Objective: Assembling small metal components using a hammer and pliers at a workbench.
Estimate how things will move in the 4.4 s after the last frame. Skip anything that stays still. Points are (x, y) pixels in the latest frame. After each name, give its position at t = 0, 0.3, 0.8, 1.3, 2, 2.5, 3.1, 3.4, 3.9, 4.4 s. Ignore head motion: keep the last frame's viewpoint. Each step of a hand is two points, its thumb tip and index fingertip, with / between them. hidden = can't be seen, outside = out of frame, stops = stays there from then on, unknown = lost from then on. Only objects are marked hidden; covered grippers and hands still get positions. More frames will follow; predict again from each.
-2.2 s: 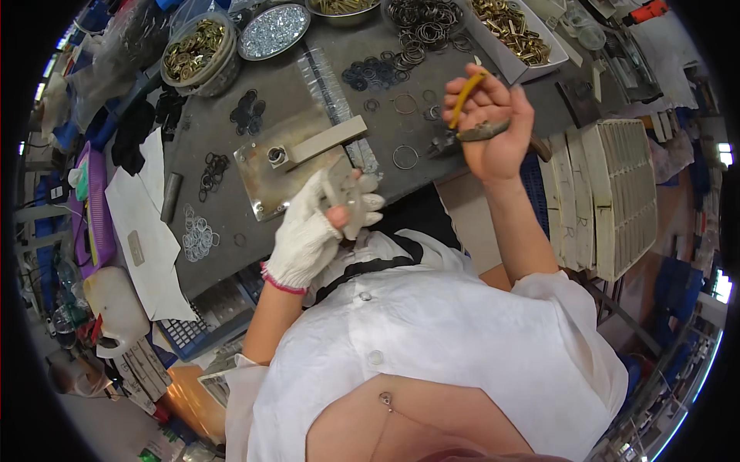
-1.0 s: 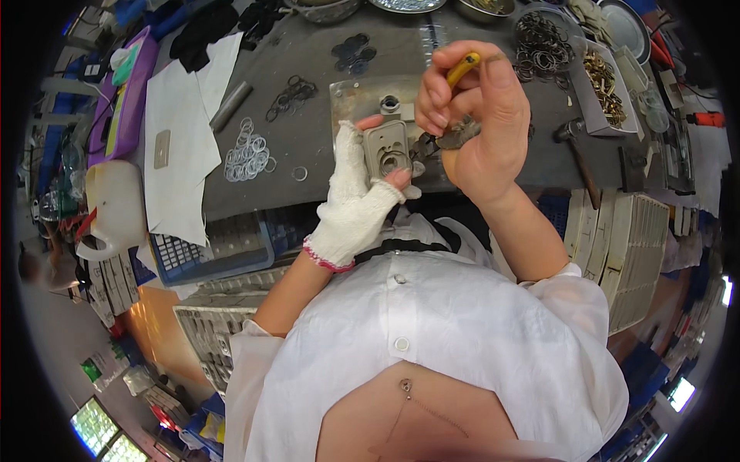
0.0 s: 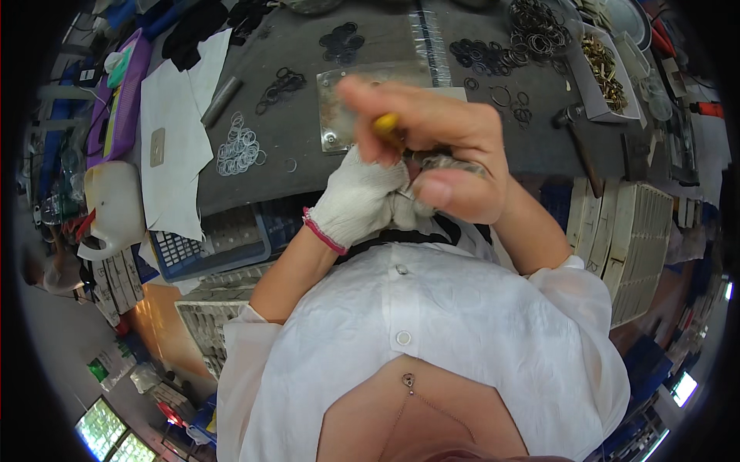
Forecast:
yellow-handled pliers: (410, 150) (456, 96) (428, 89) (497, 97) outside outside (466, 20) (503, 122) (515, 128) (504, 103)
rectangular metal lock plate: (410, 191) (420, 170) (374, 92) (381, 88) stops
brass disc with square hole: hidden hidden hidden hidden hidden hidden (434, 27) (442, 46) (454, 78) (463, 107)
left hand: (397, 150)/(396, 119) (417, 185)/(413, 157) (356, 95)/(351, 85) (360, 94)/(347, 72) (246, 143)/(227, 119) (245, 157)/(235, 139) (246, 137)/(245, 133) (286, 124)/(283, 123) (340, 103)/(332, 94) (352, 95)/(352, 80)
right hand: (436, 172)/(359, 53) (518, 56)/(382, 21) (407, 97)/(404, 70) (467, 96)/(481, 48) outside outside (446, 19)/(432, 10) (488, 134)/(480, 122) (496, 141)/(493, 132) (476, 115)/(479, 110)

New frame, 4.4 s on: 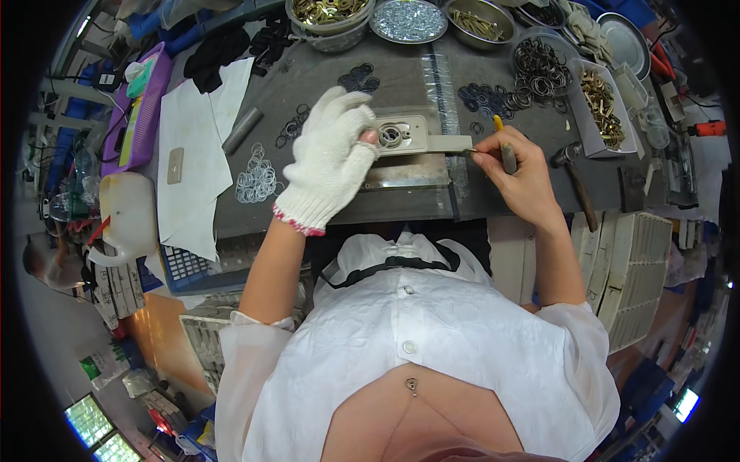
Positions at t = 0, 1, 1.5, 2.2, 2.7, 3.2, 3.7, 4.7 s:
yellow-handled pliers: (505, 148) (435, 118) (422, 116) (425, 128) (421, 117) (442, 134) (435, 138) (418, 92)
brass disc with square hole: (467, 151) (404, 126) (397, 127) (403, 137) (398, 135) (396, 139) stops
left hand: (366, 139)/(366, 124) (379, 160)/(377, 137) (380, 158)/(380, 136) (377, 167)/(375, 144) (350, 145)/(345, 122) (371, 135)/(365, 114) (380, 134)/(381, 117) (391, 135)/(394, 121)
right hand: (479, 159)/(482, 154) (417, 130)/(420, 118) (412, 137)/(411, 120) (413, 141)/(416, 131) (402, 132)/(410, 128) (416, 159)/(411, 136) (410, 167)/(405, 136) (415, 53)/(408, 30)

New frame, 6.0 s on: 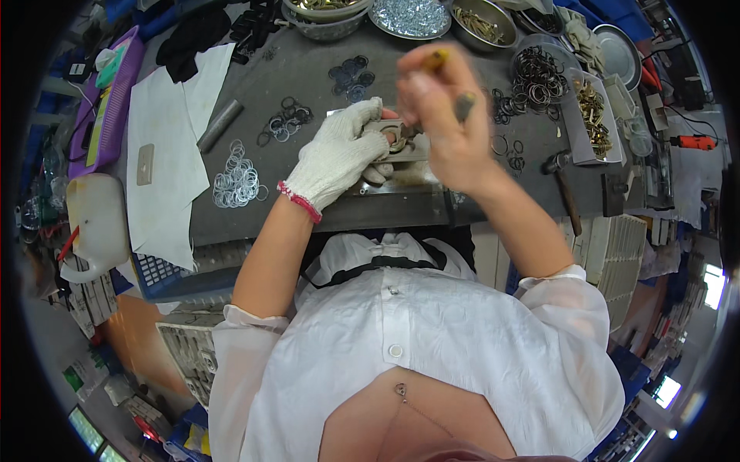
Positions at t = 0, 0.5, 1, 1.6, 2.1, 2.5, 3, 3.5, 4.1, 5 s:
yellow-handled pliers: (434, 102) (435, 101) (470, 168) (466, 120) (572, 178) (560, 184) (582, 188) (550, 153) (546, 164) (545, 159)
ball-peen hammer: (565, 191) (565, 191) (565, 191) (565, 191) (569, 181) (559, 178) (569, 182) (523, 122) (520, 117) (525, 129)
steel cylindrical punch: (220, 126) (220, 126) (220, 126) (220, 126) (228, 110) (219, 97) (395, 110) (398, 109) (393, 111) (360, 93)
left hand: (392, 132)/(390, 124) (393, 137)/(391, 123) (394, 140)/(398, 124) (395, 141)/(397, 123) (234, 110)/(216, 93) (223, 107)/(222, 95) (386, 123)/(375, 73) (395, 133)/(382, 74) (389, 141)/(382, 87) (370, 111)/(367, 65)
right hand: (410, 78)/(402, 70) (424, 75)/(415, 67) (460, 157)/(476, 137) (448, 107)/(444, 89) (570, 176)/(582, 167) (555, 181)/(565, 177) (569, 180)/(566, 175) (508, 148)/(512, 110) (498, 154)/(513, 100) (517, 158)/(523, 128)

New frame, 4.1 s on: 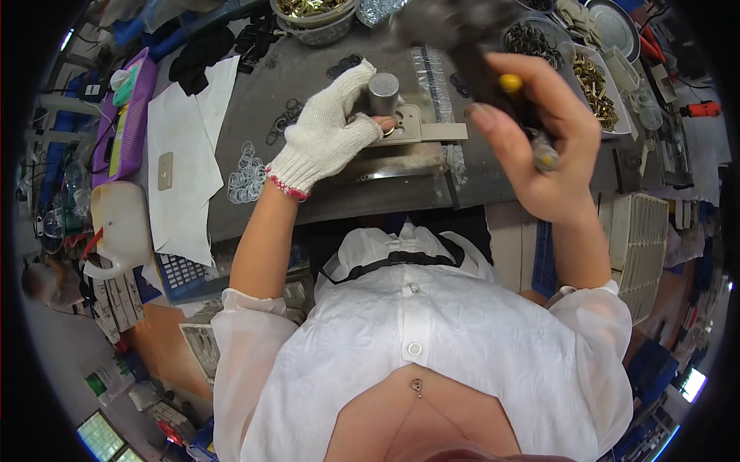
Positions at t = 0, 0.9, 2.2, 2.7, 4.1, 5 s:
yellow-handled pliers: (526, 121) (537, 126) (577, 109) (541, 136) (556, 152) (532, 130)
ball-peen hammer: (480, 72) (507, 94) (530, 35) (528, 116) hidden (572, 170)
steel cylindrical punch: (383, 97) (345, 82) (381, 97) (346, 81) (239, 129) (239, 129)
left hand: (386, 128)/(377, 79) (362, 100)/(356, 59) (393, 126)/(381, 81) (363, 89)/(350, 70) (372, 147)/(370, 117) (354, 126)/(366, 101)
right hand: (476, 118)/(480, 63) (508, 128)/(510, 98) (511, 81)/(517, 28) (524, 142)/(530, 121) (593, 151)/(567, 109) (579, 116)/(539, 84)

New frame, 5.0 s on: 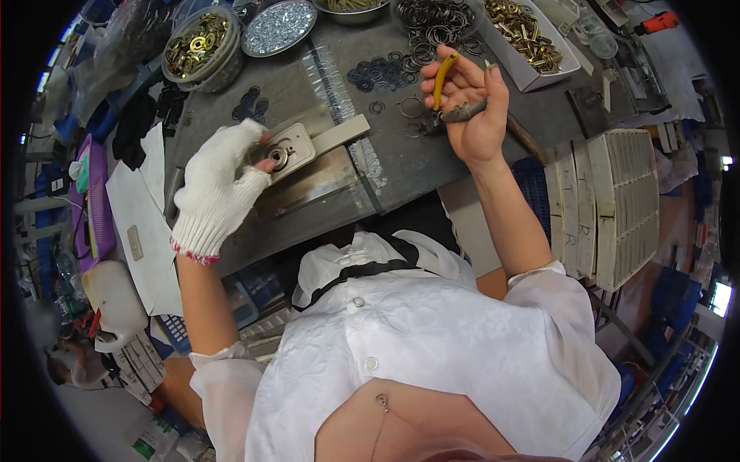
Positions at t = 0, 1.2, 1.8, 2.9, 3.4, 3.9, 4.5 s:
yellow-handled pliers: (445, 102) (436, 113) (436, 127) (259, 152) (271, 121) (237, 142) (254, 132)
left hand: (255, 166)/(260, 136) (224, 191)/(214, 179) (234, 187)/(225, 171) (290, 164)/(288, 134) (282, 156)/(286, 136) stops
right hand: (496, 67)/(440, 47) (477, 75)/(424, 63) (480, 96)/(426, 82) (255, 143)/(233, 100) (285, 109)/(262, 82) (247, 137)/(218, 93) (257, 96)/(280, 117)

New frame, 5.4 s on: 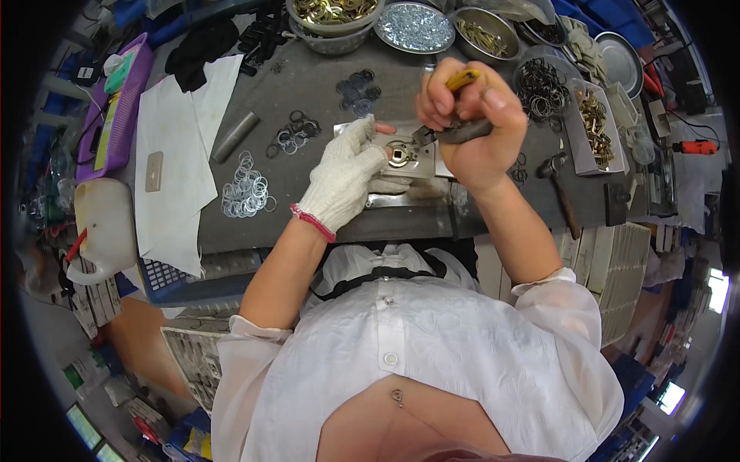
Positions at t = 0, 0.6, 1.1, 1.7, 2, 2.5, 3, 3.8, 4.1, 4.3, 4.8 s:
yellow-handled pliers: (451, 118) (559, 172) (557, 179) (557, 187) (569, 189) (614, 206) (482, 153) (574, 188) (550, 150) (469, 117) (454, 121)
ball-peen hammer: (562, 194) (562, 194) (569, 193) (569, 191) (579, 187) (664, 308) (478, 141) (567, 195) (564, 199) stops
steel cylindrical punch: (235, 136) (238, 128) (294, 120) (395, 125) (396, 125) (394, 124) (397, 120) (253, 101) (258, 121) stops
left hand: (387, 150)/(391, 131) (244, 118)/(226, 99) (289, 120)/(280, 95) (394, 140)/(387, 102) (397, 146)/(387, 100) (395, 150)/(395, 111) (407, 145)/(404, 102) (258, 113)/(241, 108) (358, 147)/(343, 97) (399, 179)/(390, 126) (412, 186)/(394, 138)
right hand: (489, 93)/(471, 113) (557, 175)/(574, 144) (555, 186)/(563, 164) (555, 186)/(562, 165) (560, 182)/(568, 166) (555, 172)/(576, 119) (473, 159)/(470, 128) (562, 186)/(571, 183) (577, 130)/(547, 84) (570, 89)/(479, 39) (518, 99)/(467, 44)

